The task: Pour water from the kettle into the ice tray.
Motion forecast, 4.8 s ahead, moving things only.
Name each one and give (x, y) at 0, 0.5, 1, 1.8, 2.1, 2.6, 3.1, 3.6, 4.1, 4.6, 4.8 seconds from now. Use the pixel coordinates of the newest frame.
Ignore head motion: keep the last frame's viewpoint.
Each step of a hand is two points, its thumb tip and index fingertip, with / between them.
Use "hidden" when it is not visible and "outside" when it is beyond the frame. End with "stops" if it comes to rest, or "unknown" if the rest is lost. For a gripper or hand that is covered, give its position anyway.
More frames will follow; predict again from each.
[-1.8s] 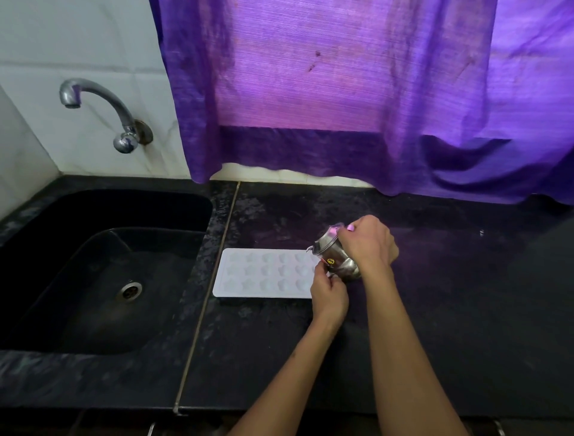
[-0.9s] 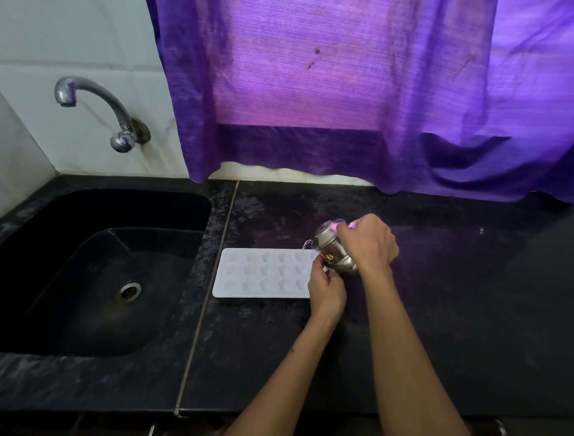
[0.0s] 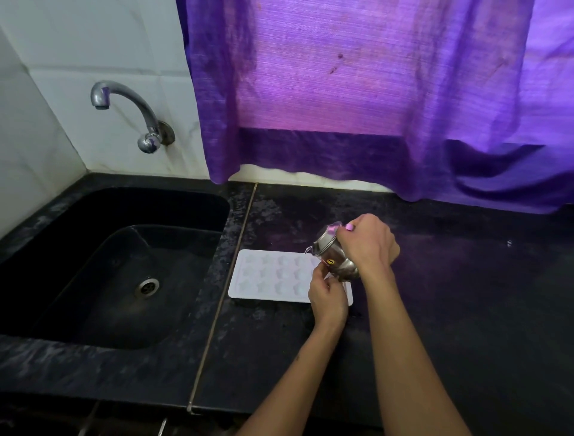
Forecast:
small steel kettle: (336, 253) (334, 252) (338, 249) (319, 248) (316, 248) (315, 247) (296, 244) (294, 246) (294, 243) (276, 241) (275, 241)
left hand: (331, 278)/(330, 259) (331, 277)/(330, 258) (325, 274)/(325, 254) (312, 273)/(316, 256) (312, 274)/(317, 257) (304, 273)/(307, 253) (291, 270)/(293, 250) (289, 270)/(293, 254) (285, 269)/(288, 250) (272, 270)/(275, 247) (271, 269)/(273, 248)
right hand: (341, 225)/(346, 228) (340, 223)/(346, 227) (344, 219)/(350, 233) (323, 217)/(329, 227) (323, 217)/(327, 229) (321, 215)/(329, 229) (299, 213)/(307, 227) (296, 219)/(302, 230) (297, 213)/(307, 227) (277, 209)/(284, 225) (277, 211)/(284, 226)

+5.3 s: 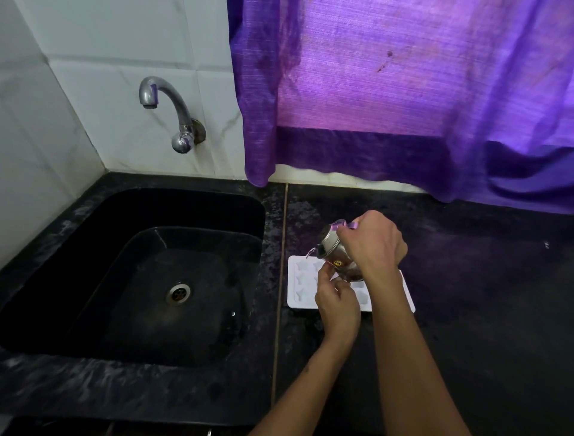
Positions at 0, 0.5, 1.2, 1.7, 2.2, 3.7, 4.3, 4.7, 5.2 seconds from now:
small steel kettle: (342, 252) (369, 250) (450, 273) (444, 279) (439, 283) (429, 277) (421, 275) stops
left hand: (337, 278)/(337, 258) (348, 277)/(350, 255) (432, 302)/(431, 280) (430, 308)/(429, 287) (427, 311)/(427, 291) (413, 304)/(411, 284) (409, 304)/(408, 283) (411, 305)/(411, 285) (417, 305)/(405, 279)
right hand: (346, 224)/(351, 236) (383, 223)/(385, 239) (471, 246)/(468, 251) (461, 251)/(464, 257) (460, 255)/(462, 258) (437, 248)/(441, 258) (436, 247)/(437, 243) (438, 249)/(438, 245) (441, 244)/(438, 244)

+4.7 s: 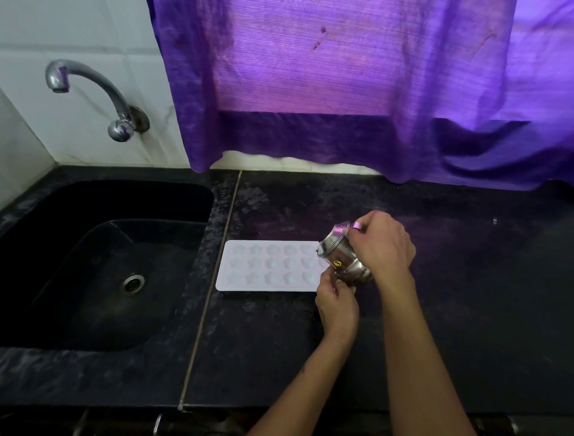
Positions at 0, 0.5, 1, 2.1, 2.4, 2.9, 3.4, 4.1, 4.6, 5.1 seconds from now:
small steel kettle: (344, 253) (344, 251) (329, 248) (329, 250) (329, 245) (310, 248) (304, 246) (309, 247) (295, 243) (282, 245)
left hand: (337, 283)/(339, 264) (339, 283)/(332, 257) (327, 274)/(323, 254) (327, 270)/(327, 256) (324, 267)/(315, 253) (313, 266)/(300, 253) (311, 264)/(302, 252) (311, 266)/(302, 253) (298, 264)/(288, 251) (290, 262)/(283, 252)
right hand: (352, 225)/(356, 221) (355, 219)/(355, 220) (332, 216)/(333, 216) (333, 220)/(332, 220) (335, 220)/(336, 223) (311, 217)/(312, 219) (299, 217)/(301, 218) (312, 219)/(308, 220) (294, 215)/(293, 220) (277, 215)/(277, 216)

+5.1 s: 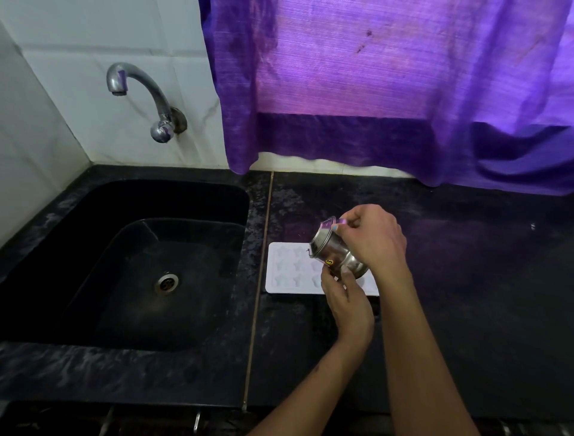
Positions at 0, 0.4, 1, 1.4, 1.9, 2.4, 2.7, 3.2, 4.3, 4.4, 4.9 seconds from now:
small steel kettle: (338, 249) (338, 250) (341, 246) (322, 244) (315, 247) (315, 245) (333, 247) (410, 263) (423, 275) stops
left hand: (345, 266)/(334, 256) (349, 265)/(337, 256) (349, 268)/(330, 254) (334, 262)/(317, 252) unknown
right hand: (337, 220)/(336, 220) (337, 223)/(336, 221) (351, 220)/(346, 225) (329, 214)/(322, 216) (318, 220)/(315, 220) (322, 219)/(319, 219) (340, 218)/(343, 232) (426, 234)/(428, 247) (438, 248)/(438, 248) (438, 247)/(438, 248) (437, 247)/(443, 251)

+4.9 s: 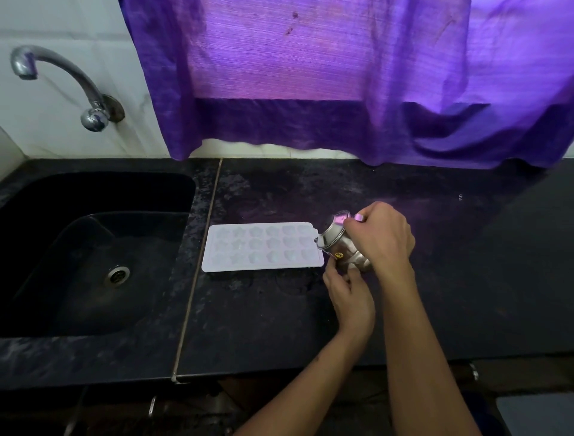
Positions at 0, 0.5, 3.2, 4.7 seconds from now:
small steel kettle: (344, 244) (333, 239) (300, 233) (280, 232)
left hand: (351, 265)/(338, 251) (336, 258)/(331, 248) (313, 252)/(311, 248) (301, 253)/(298, 247)
right hand: (347, 214)/(354, 218) (337, 211)/(339, 214) (301, 214)/(305, 208) (281, 213)/(279, 208)

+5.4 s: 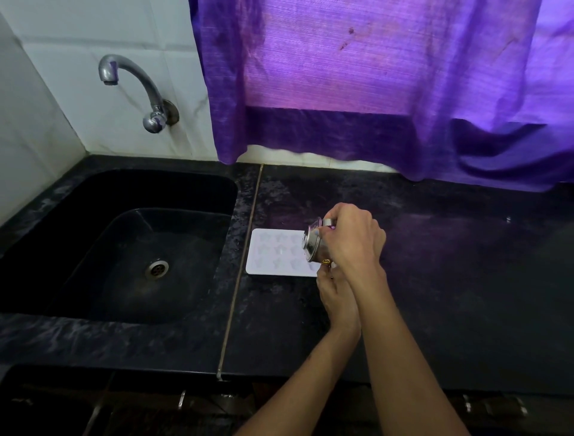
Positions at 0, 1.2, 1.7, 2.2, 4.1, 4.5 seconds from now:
small steel kettle: (325, 242) (306, 237) (302, 238) (311, 239) (285, 232) (291, 204)
left hand: (339, 266)/(337, 262) (313, 257)/(321, 257) unknown
right hand: (325, 224)/(326, 220) (304, 215)/(304, 212) (302, 218)/(300, 216) (311, 216)/(309, 214) (278, 213)/(278, 210) (297, 181)/(303, 184)

